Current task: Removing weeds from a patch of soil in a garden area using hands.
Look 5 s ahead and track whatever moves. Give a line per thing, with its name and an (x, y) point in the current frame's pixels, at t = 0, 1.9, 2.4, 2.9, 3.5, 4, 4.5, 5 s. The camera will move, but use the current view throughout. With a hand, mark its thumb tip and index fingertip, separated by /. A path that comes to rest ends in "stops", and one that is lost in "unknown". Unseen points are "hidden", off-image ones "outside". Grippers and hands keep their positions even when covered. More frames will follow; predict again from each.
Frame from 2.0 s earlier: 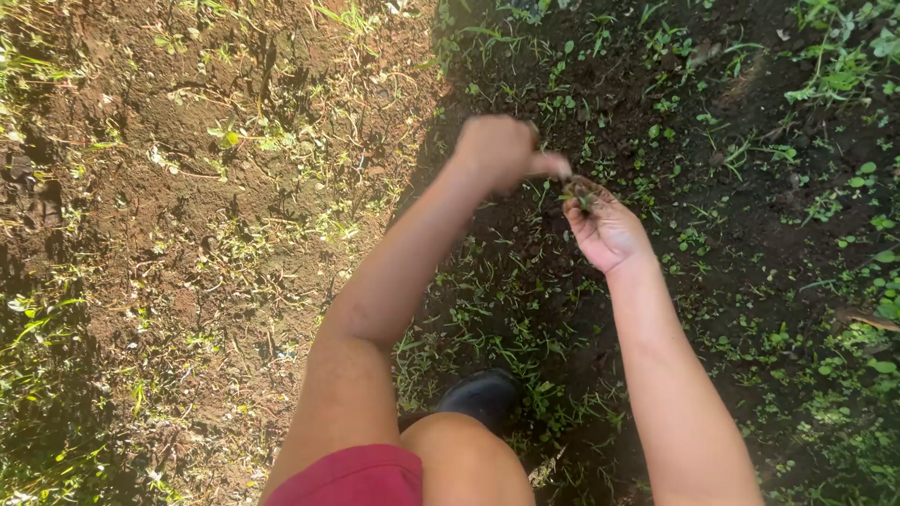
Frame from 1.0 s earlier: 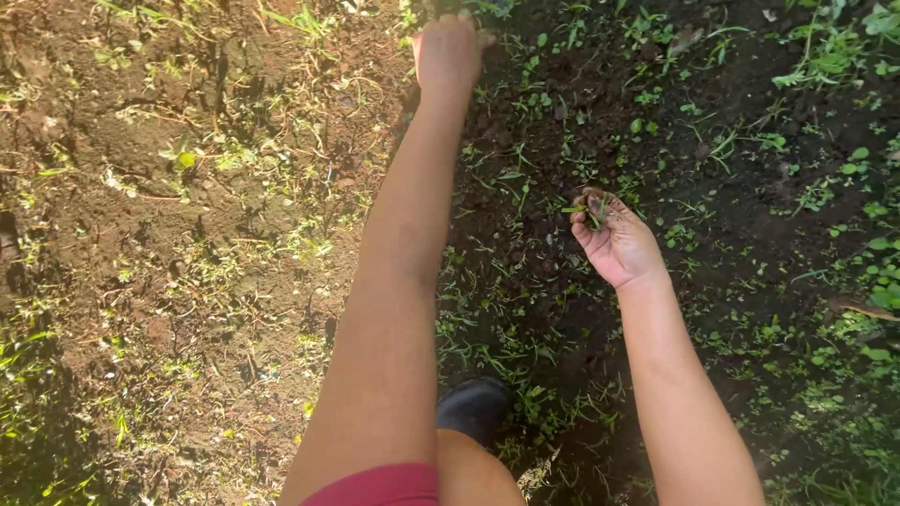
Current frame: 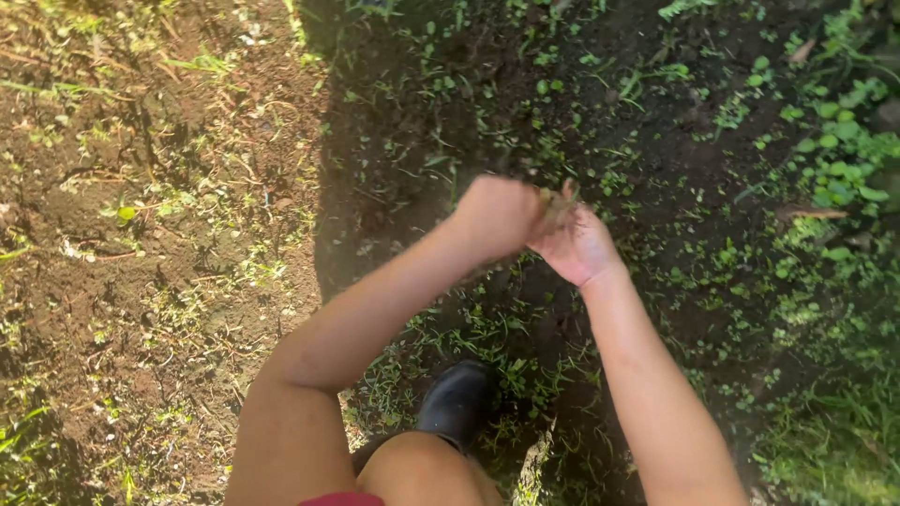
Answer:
left hand: (538, 223)/(520, 220) (824, 438)/(827, 418) (779, 456)/(770, 442) (776, 446)/(770, 436) (807, 358)/(784, 376) (549, 177)/(565, 156) (446, 263)/(453, 249) (435, 251)/(443, 240)

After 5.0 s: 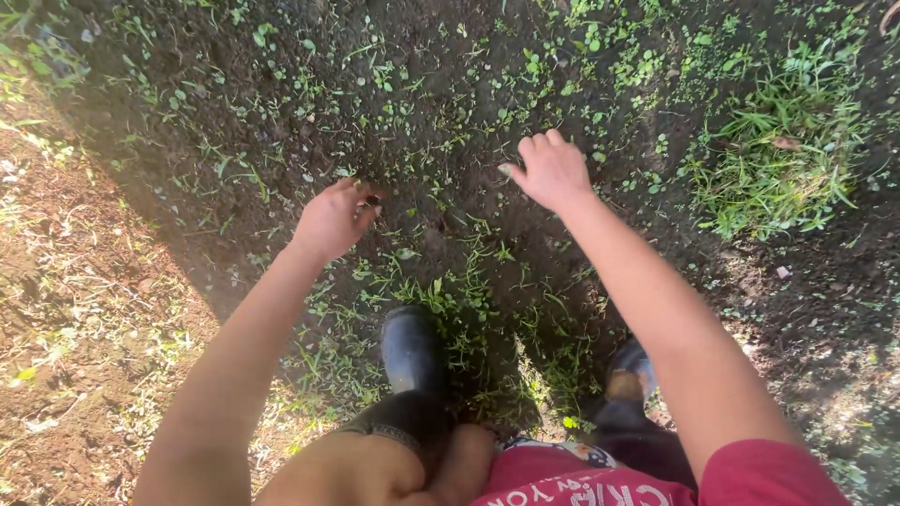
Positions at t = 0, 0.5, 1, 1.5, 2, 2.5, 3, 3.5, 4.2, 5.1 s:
left hand: (376, 209)/(380, 193) (386, 217)/(384, 199) (389, 224)/(384, 203) (380, 227)/(384, 209) (380, 223)/(385, 205) (376, 222)/(375, 202) (377, 213)/(384, 193) (391, 210)/(398, 191) (401, 212)/(407, 192) (506, 193)/(519, 174)
right hand: (508, 162)/(532, 160) (533, 148)/(540, 147) (525, 145)/(525, 140) (515, 101)/(535, 85) (532, 73)/(561, 76) (555, 86)/(574, 89) (538, 113)/(549, 104) (506, 135)/(514, 130) (528, 146)/(530, 140) outside

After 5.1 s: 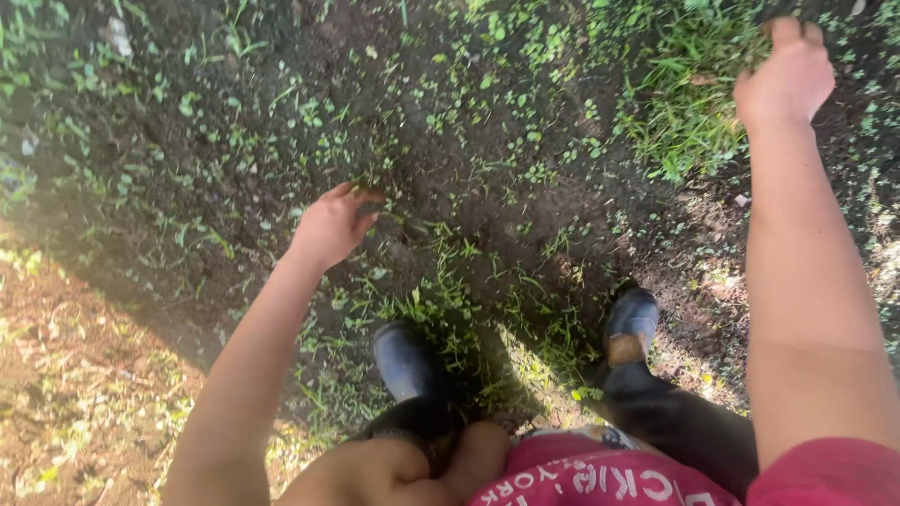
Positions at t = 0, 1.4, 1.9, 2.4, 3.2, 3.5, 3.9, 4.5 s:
bunch of leafy green weeds: hidden hidden hidden hidden hidden (354, 198) (344, 147) (316, 154)
left hand: (374, 215)/(379, 193) (148, 378)/(135, 352) (280, 301)/(272, 294) (353, 271)/(336, 279) (296, 271)/(294, 291) (315, 276)/(311, 284) (255, 279)/(255, 291) (291, 275)/(291, 282)
right hand: (752, 60)/(770, 47) (431, 172)/(411, 120) (440, 129)/(414, 85) (377, 245)/(372, 216) (350, 167)/(360, 170) (346, 204)/(368, 184) (348, 165)/(353, 163) (313, 250)/(303, 242)

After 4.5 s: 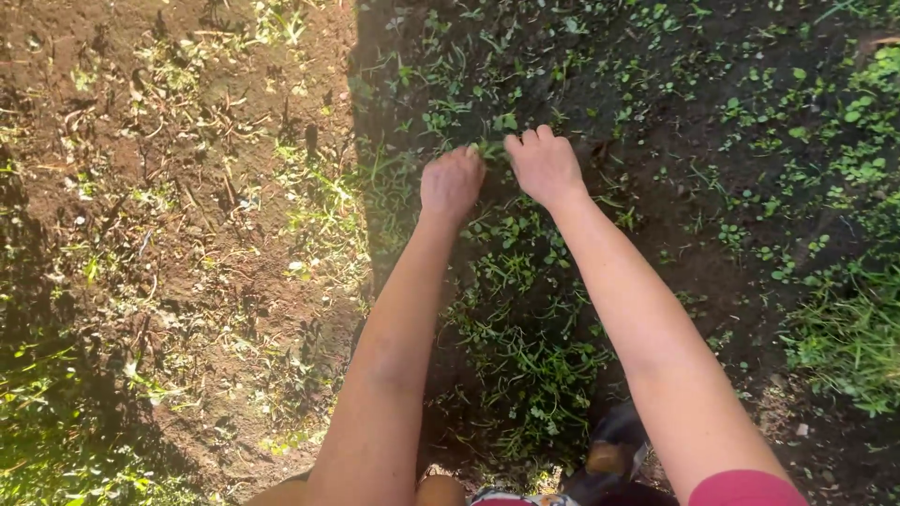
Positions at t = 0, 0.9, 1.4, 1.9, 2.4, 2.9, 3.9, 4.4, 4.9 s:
bunch of leafy green weeds: (615, 106) (583, 75) (524, 149) (546, 103) (559, 121) (573, 138) (478, 137) (469, 137) (458, 153)
tuft of grassy weeds: (441, 122) (445, 124) (471, 146) (454, 83) (496, 90) (494, 104) (443, 130) (404, 140) (396, 155)
left hand: (477, 159)/(467, 163) (444, 144)/(434, 142) (469, 163)/(457, 162) (493, 121)/(441, 101) (490, 107)/(484, 112) (509, 132)/(483, 120) (444, 149)/(432, 161) (447, 175)/(399, 139) (404, 179)/(395, 185)
right hand: (514, 163)/(517, 148) (580, 83)/(583, 95) (546, 142)/(551, 142) (549, 109)/(573, 107) (554, 132)/(557, 128) (579, 147)/(591, 149) (482, 159)/(498, 139) (481, 135)/(491, 131) (456, 169)/(476, 151)

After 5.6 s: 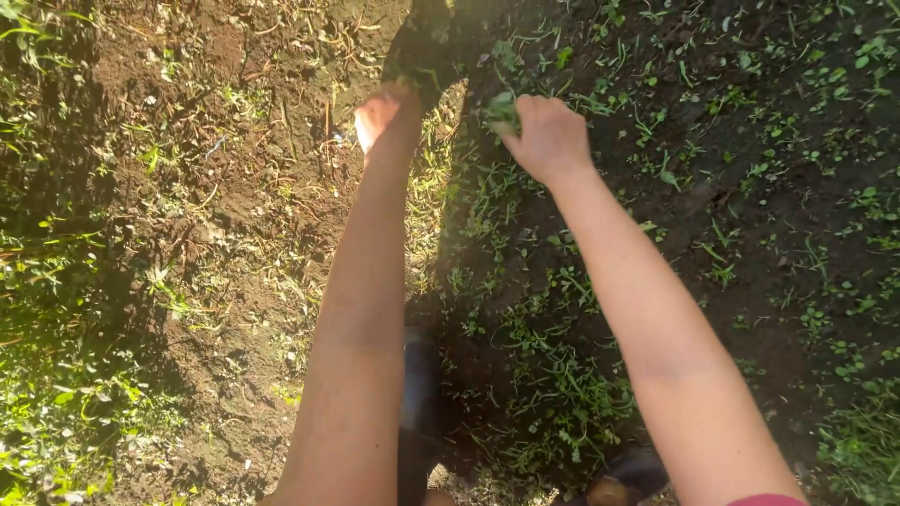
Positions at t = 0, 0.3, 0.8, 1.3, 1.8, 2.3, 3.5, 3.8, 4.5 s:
bunch of leafy green weeds: (502, 110) (522, 79) (548, 128) (564, 113) (566, 100) (578, 120) outside hidden hidden
tuft of grassy weeds: (411, 79) (437, 62) (493, 112) (466, 133) (481, 118) (475, 105) outside outside outside
left hand: (405, 93)/(395, 87) (439, 75)/(425, 91) (504, 147)/(479, 135) (481, 148)/(447, 136) (485, 143)/(473, 145) (508, 150)/(478, 132) outside/(846, 376) outside outside
right hand: (504, 124)/(523, 115) (524, 90)/(529, 86) (548, 142)/(558, 140) (563, 127)/(570, 126) (565, 118)/(572, 107) (579, 137)/(587, 121) outside outside outside

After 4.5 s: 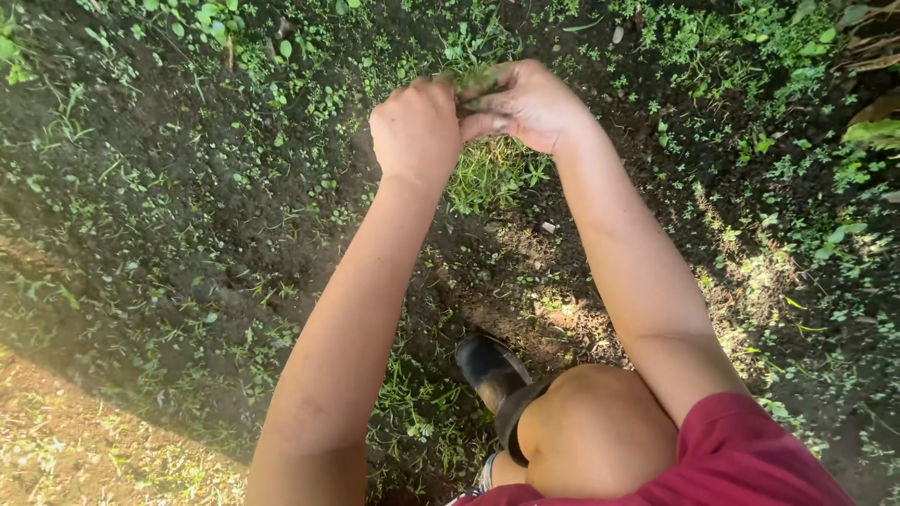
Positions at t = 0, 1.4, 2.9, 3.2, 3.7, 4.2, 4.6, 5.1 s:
tiny muddy weed sprig: hidden hidden (379, 222) (346, 248) (322, 231) (330, 231) (355, 222) hidden
left hand: (492, 123)/(436, 109) (354, 314)/(348, 313) (357, 285)/(344, 264) (353, 264)/(331, 245) (313, 247)/(308, 237) (330, 249)/(319, 237) (336, 258)/(313, 242) (329, 271)/(313, 258)
right hand: (473, 98)/(464, 93) (386, 303)/(365, 278) (382, 220)/(378, 220) (360, 239)/(355, 239) (343, 224)/(334, 222) (345, 221)/(336, 220) (363, 221)/(357, 217) (483, 140)/(465, 98)

